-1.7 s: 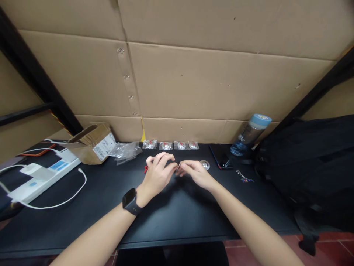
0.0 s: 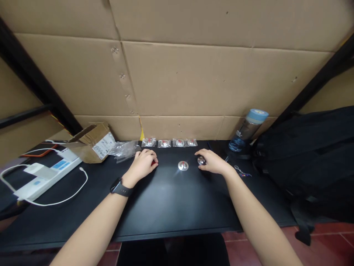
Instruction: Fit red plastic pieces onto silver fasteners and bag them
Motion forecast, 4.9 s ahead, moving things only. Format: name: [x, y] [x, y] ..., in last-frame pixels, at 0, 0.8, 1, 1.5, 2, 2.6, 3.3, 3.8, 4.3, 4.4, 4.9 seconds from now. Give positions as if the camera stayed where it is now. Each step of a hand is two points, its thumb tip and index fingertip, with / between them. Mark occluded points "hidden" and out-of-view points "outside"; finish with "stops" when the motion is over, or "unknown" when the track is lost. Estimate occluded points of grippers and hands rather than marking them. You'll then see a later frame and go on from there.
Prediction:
round silver fastener: [201, 160] [199, 156] [187, 157] [174, 160] [174, 161] [173, 161] [173, 162] [173, 162] [175, 163] [174, 164] [174, 169]
small red plastic piece: hidden [168, 161] [171, 160] [172, 160] [170, 161] [169, 160] [172, 163] [171, 162] [173, 163] [176, 164] [178, 169]
left hand: [157, 163]/[157, 165] [168, 162]/[169, 163] [170, 161]/[171, 159] [175, 163]/[174, 160] [174, 164]/[173, 160] [173, 161]/[173, 162] [173, 162]/[173, 162] [173, 162]/[173, 164] [174, 163]/[174, 164] [172, 161]/[174, 161] [177, 174]/[179, 169]
right hand: [200, 166]/[195, 156] [199, 163]/[196, 157] [188, 164]/[186, 150] [175, 170]/[176, 156] [175, 171]/[176, 156] [174, 171]/[176, 157] [175, 174]/[178, 156] [174, 173]/[176, 163] [179, 165]/[176, 167] [179, 166]/[177, 167] [182, 167]/[181, 168]

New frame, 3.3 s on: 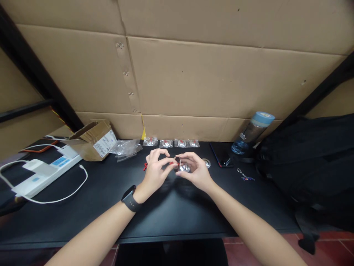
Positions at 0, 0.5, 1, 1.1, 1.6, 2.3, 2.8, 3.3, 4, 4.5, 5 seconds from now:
round silver fastener: [185, 167] [185, 167] [185, 167] [185, 167] [184, 168] [184, 168] [182, 165] [180, 160] [180, 163] [183, 159] [195, 153]
round silver fastener: [177, 163] [177, 164] [178, 165] [177, 166] [177, 171] [176, 174] [176, 167] [177, 161] [179, 163] [182, 159] [193, 152]
small red plastic piece: hidden hidden hidden hidden hidden [185, 167] [184, 165] [182, 159] hidden hidden hidden
small red plastic piece: [174, 164] [174, 163] [175, 164] [178, 165] [180, 170] [176, 168] [174, 167] [175, 161] [176, 162] [178, 160] [189, 153]
small clear zip bag: hidden hidden hidden hidden hidden hidden hidden hidden hidden [131, 145] [153, 140]
left hand: [175, 163]/[176, 164] [175, 163]/[175, 165] [176, 164]/[176, 165] [174, 162]/[177, 162] [179, 176]/[181, 171] [177, 171]/[177, 174] [174, 165]/[175, 167] [175, 162]/[175, 161] [173, 160]/[173, 160] [134, 147]/[130, 147] [154, 149]/[154, 148]
right hand: [178, 175]/[181, 158] [177, 175]/[179, 164] [182, 166]/[179, 168] [181, 167]/[179, 169] [185, 168]/[183, 169] [187, 169]/[183, 167] [186, 164]/[185, 165] [185, 161]/[183, 162] [184, 162]/[180, 156] [185, 163]/[183, 154] [194, 155]/[192, 147]

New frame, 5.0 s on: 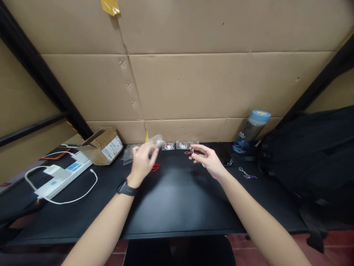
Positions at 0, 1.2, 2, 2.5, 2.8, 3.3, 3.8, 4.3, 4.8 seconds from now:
round silver fastener: [193, 152] [187, 169] [184, 165] [182, 162] [181, 163] [181, 165] [182, 164] [180, 163] [178, 156]
round silver fastener: [192, 152] [187, 169] [184, 165] [182, 162] [181, 163] [181, 165] [182, 164] [180, 160] [178, 156]
small red plastic piece: [188, 153] hidden hidden [181, 161] [181, 162] [181, 164] [182, 163] [180, 159] [178, 155]
small clear zip bag: [154, 143] [179, 163] [178, 163] [181, 163] [181, 163] [181, 163] [182, 163] [181, 163] [178, 156]
small clear zip bag: [153, 144] [179, 164] [179, 166] [184, 175] stops
left hand: [156, 151]/[156, 150] [182, 183]/[189, 177] [180, 184]/[188, 178] [172, 170]/[181, 168] [177, 167]/[177, 167] [174, 163]/[174, 163] [178, 168]/[181, 161] [177, 167]/[179, 162] [172, 156]/[172, 155]
right hand: [193, 155]/[191, 147] [189, 174]/[189, 170] [183, 168]/[185, 162] [187, 165]/[186, 162] [187, 172]/[184, 166] [188, 163]/[188, 163] [188, 164]/[184, 163] [185, 162]/[181, 162] [183, 162]/[182, 154]

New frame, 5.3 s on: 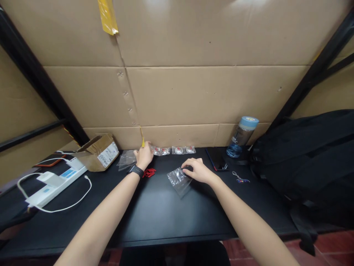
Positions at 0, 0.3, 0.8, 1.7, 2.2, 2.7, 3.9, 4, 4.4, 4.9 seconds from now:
round silver fastener: [201, 167] [201, 166] [201, 165] [192, 159] [173, 166] [171, 167] [172, 169] [172, 170] [172, 177] [182, 165]
small red plastic piece: hidden hidden hidden [156, 165] [173, 169] [171, 169] [173, 169] [174, 169] [177, 175] [184, 165]
left hand: [152, 150]/[150, 144] [159, 153]/[157, 151] [163, 173]/[170, 169] [154, 166]/[155, 167] [170, 168]/[172, 170] [169, 169]/[171, 169] [170, 170]/[171, 170] [169, 169]/[171, 167] [176, 180]/[178, 173] [149, 165]/[154, 163]
right hand: [184, 170]/[182, 170] [199, 169]/[193, 161] [203, 173]/[197, 166] [196, 166]/[190, 155] [175, 174]/[173, 160] [173, 177]/[172, 162] [176, 172]/[174, 172] [176, 172]/[175, 173] [179, 173]/[179, 175] [185, 165]/[185, 167]

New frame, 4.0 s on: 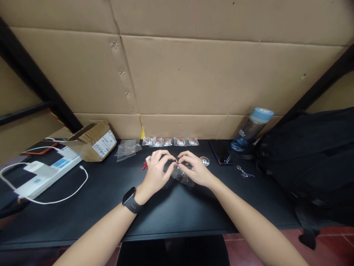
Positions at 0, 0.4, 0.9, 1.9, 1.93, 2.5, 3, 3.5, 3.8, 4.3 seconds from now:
round silver fastener: [176, 164] [176, 171] [186, 159] [187, 160] [187, 160] [187, 160] [187, 160] hidden hidden hidden
round silver fastener: [204, 161] [204, 161] [204, 160] [204, 159] [204, 159] [179, 159] [174, 162] [173, 163] [175, 163] [174, 169]
small red plastic piece: [177, 163] [180, 169] [187, 158] [188, 158] [188, 158] [188, 158] hidden hidden hidden hidden
small red plastic piece: hidden hidden hidden [162, 157] [163, 157] [173, 163] [172, 161] [172, 162] [175, 162] [178, 168]
left hand: [173, 162]/[174, 160] [179, 174]/[181, 167] [150, 157]/[155, 155] [160, 158]/[160, 159] [162, 158]/[161, 160] [172, 163]/[172, 163] [171, 162]/[173, 162] [171, 163]/[173, 163] [172, 163]/[173, 163] [178, 170]/[179, 166]
right hand: [180, 166]/[179, 167] [182, 167]/[183, 169] [188, 158]/[188, 160] [205, 164]/[200, 159] [205, 164]/[200, 159] [182, 167]/[179, 156] [176, 171]/[176, 156] [174, 172]/[176, 157] [179, 164]/[178, 165] [181, 166]/[181, 168]

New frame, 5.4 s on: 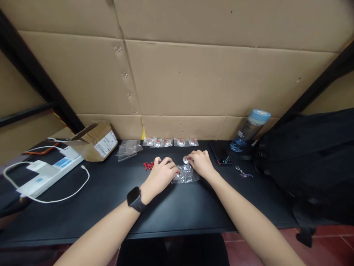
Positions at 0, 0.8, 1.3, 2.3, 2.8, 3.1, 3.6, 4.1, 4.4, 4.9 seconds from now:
round silver fastener: [186, 160] [178, 161] [178, 159] [195, 152] [198, 166] [197, 169] [189, 169] [183, 168] [182, 166] [177, 163]
round silver fastener: [175, 175] [175, 162] [176, 160] [194, 152] [197, 167] [196, 170] [189, 170] [183, 169] [182, 167] [177, 163]
small red plastic piece: [178, 174] [173, 161] [173, 159] [190, 151] [198, 164] [197, 168] [189, 168] [183, 167] [182, 166] [177, 163]
small clear zip bag: [185, 174] [185, 174] [185, 174] [189, 173] [183, 169] [182, 168] [181, 167] stops
left hand: [178, 173]/[179, 174] [173, 160]/[174, 160] [172, 158]/[173, 159] [186, 184]/[192, 174] [190, 187]/[192, 175] [188, 187]/[192, 176] [186, 188]/[192, 178] [183, 188]/[190, 179] [179, 188]/[188, 181] [171, 173]/[180, 165]
right hand: [189, 159]/[187, 161] [186, 158]/[185, 159] [183, 158]/[182, 159] [195, 153]/[193, 146] [201, 172]/[192, 163] [199, 174]/[191, 167] [195, 174]/[189, 168] [185, 173]/[187, 163] [185, 169]/[186, 162] [188, 162]/[184, 159]

